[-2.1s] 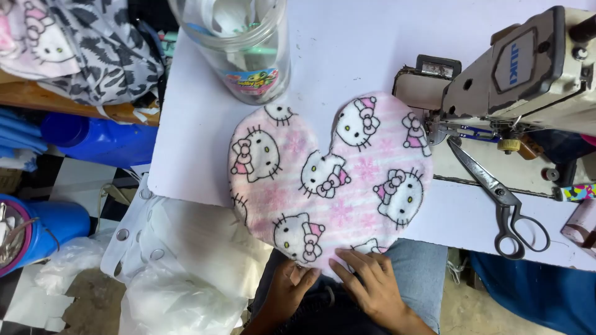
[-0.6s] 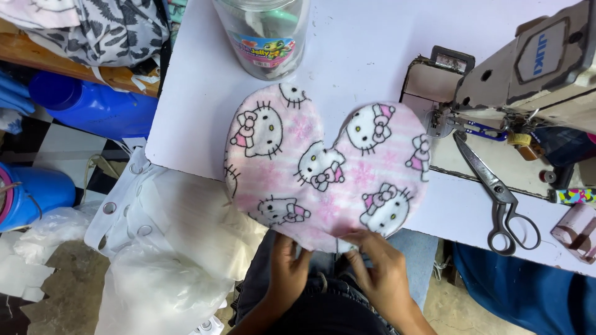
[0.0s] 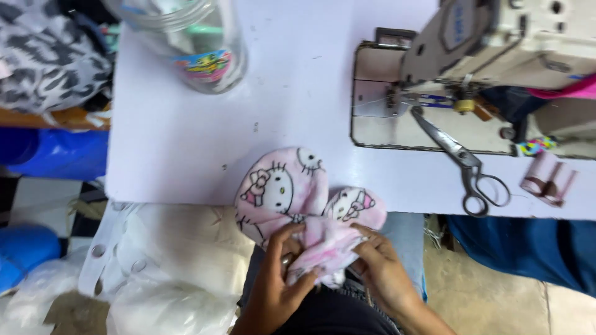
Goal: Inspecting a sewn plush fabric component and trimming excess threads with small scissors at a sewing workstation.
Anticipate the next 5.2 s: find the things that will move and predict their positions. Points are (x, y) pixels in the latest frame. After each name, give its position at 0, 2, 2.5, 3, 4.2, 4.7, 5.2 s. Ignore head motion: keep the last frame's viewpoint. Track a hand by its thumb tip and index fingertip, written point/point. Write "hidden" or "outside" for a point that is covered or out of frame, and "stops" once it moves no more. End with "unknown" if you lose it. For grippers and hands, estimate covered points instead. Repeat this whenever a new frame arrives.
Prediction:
pink heart-shaped Hello Kitty plush fabric: (307, 216) hidden (401, 270) (397, 258) (377, 199) (399, 225) (409, 229)

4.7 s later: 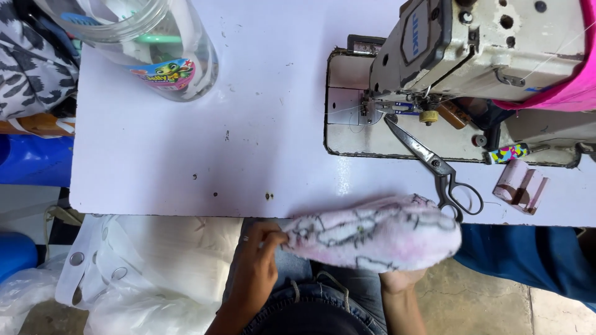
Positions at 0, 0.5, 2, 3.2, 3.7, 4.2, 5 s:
pink heart-shaped Hello Kitty plush fabric: (374, 234) (381, 240) (371, 213) (283, 203) (285, 174) (280, 176) (297, 181)
left hand: (263, 253)/(286, 242) (371, 261)/(372, 254) (267, 200)/(229, 148) (130, 216)/(134, 186) (218, 248)/(210, 228) (332, 158)/(351, 143) (318, 144)/(315, 128)

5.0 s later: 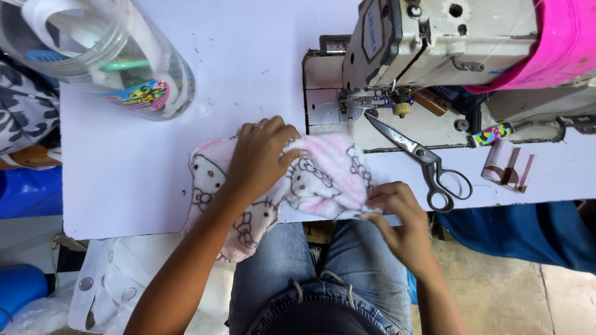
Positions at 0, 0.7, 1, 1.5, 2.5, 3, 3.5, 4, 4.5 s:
pink heart-shaped Hello Kitty plush fabric: (281, 188) (285, 195) (289, 193) (303, 171) (246, 165) (234, 135) (248, 140) stops
left hand: (300, 149)/(295, 133) (342, 227)/(344, 201) (326, 252)/(318, 245) (195, 126)/(191, 115) (242, 179)/(248, 153) (223, 166)/(222, 137) (288, 211)/(294, 206) (301, 204)/(304, 196) (282, 233)/(284, 244)
right hand: (363, 212)/(372, 207) (376, 208)/(370, 209) (364, 215)/(372, 214) (357, 23)/outside (252, 156)/(240, 125) (285, 166)/(283, 149) (315, 190)/(313, 180) (314, 193)/(313, 181) (302, 183)/(295, 147)

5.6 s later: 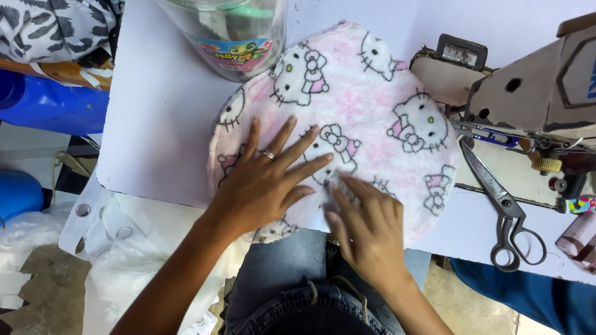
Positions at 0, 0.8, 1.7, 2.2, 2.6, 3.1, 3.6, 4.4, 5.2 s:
pink heart-shaped Hello Kitty plush fabric: (335, 132) (337, 132) (338, 146) (337, 142) (338, 138) (331, 133) (327, 141) stops
left hand: (315, 190)/(333, 157) (302, 178)/(324, 147) (218, 153)/(214, 157) (326, 235)/(336, 193) (332, 240)/(332, 189) (325, 242)/(327, 195) (332, 227)/(335, 171) (327, 197)/(335, 153) (326, 207)/(335, 155)
right hand: (333, 213)/(335, 190) (334, 181)/(334, 175) (329, 216)/(328, 226) (345, 210)/(350, 180) (330, 227)/(353, 187) (335, 234)/(360, 187) (323, 245)/(351, 189) (327, 240)/(348, 190) (327, 229)/(338, 185)

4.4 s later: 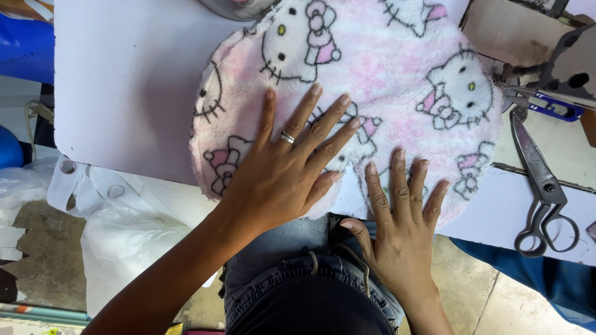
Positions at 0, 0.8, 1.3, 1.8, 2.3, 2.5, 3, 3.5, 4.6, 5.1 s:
left hand: (343, 174)/(359, 120) (342, 185)/(359, 123) (339, 191)/(357, 127) (341, 178)/(353, 146) (319, 189)/(328, 173) (323, 201)/(332, 185) (307, 202)/(329, 182) (311, 197)/(322, 184) (309, 198)/(323, 181) (327, 153)/(346, 140)
right hand: (340, 222)/(370, 166) (341, 212)/(357, 160) (334, 206)/(348, 160) (354, 208)/(364, 167) (410, 202)/(408, 185) (407, 214)/(398, 190) (359, 222)/(359, 199) (351, 233)/(332, 211) (371, 196)/(352, 169) (368, 185)/(354, 158)

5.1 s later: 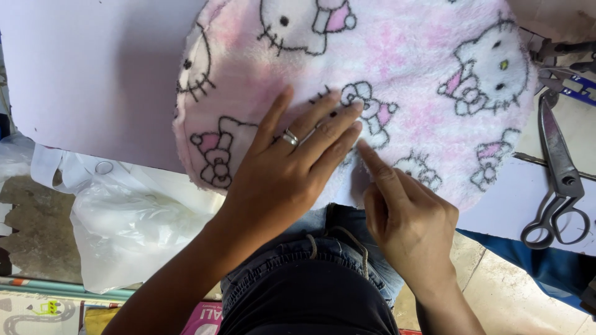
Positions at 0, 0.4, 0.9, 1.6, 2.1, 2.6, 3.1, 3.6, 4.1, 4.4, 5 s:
pink heart-shaped Hello Kitty plush fabric: (354, 86) (353, 85) (333, 72) (353, 61) (366, 67) (366, 68) (352, 64) (355, 69) (355, 67) (354, 65) (350, 68)
left hand: (334, 141)/(358, 126) (332, 142)/(359, 122) (353, 77)/(392, 15) (344, 59)/outside (360, 165)/(385, 126) (356, 168)/(377, 150) (349, 169)/(379, 142) (368, 95)/(395, 81) (389, 85)/(440, 51) (387, 85)/(438, 46) (376, 104)/(435, 44)
right hand: (377, 176)/(364, 145) (357, 208)/(346, 189) (357, 121)/(393, 61) (385, 179)/(399, 153) (403, 165)/(419, 131) (417, 147)/(432, 121) (400, 58)/outside (423, 139)/(433, 105) (453, 140)/(451, 116) (432, 153)/(421, 137) (437, 149)/(422, 136)

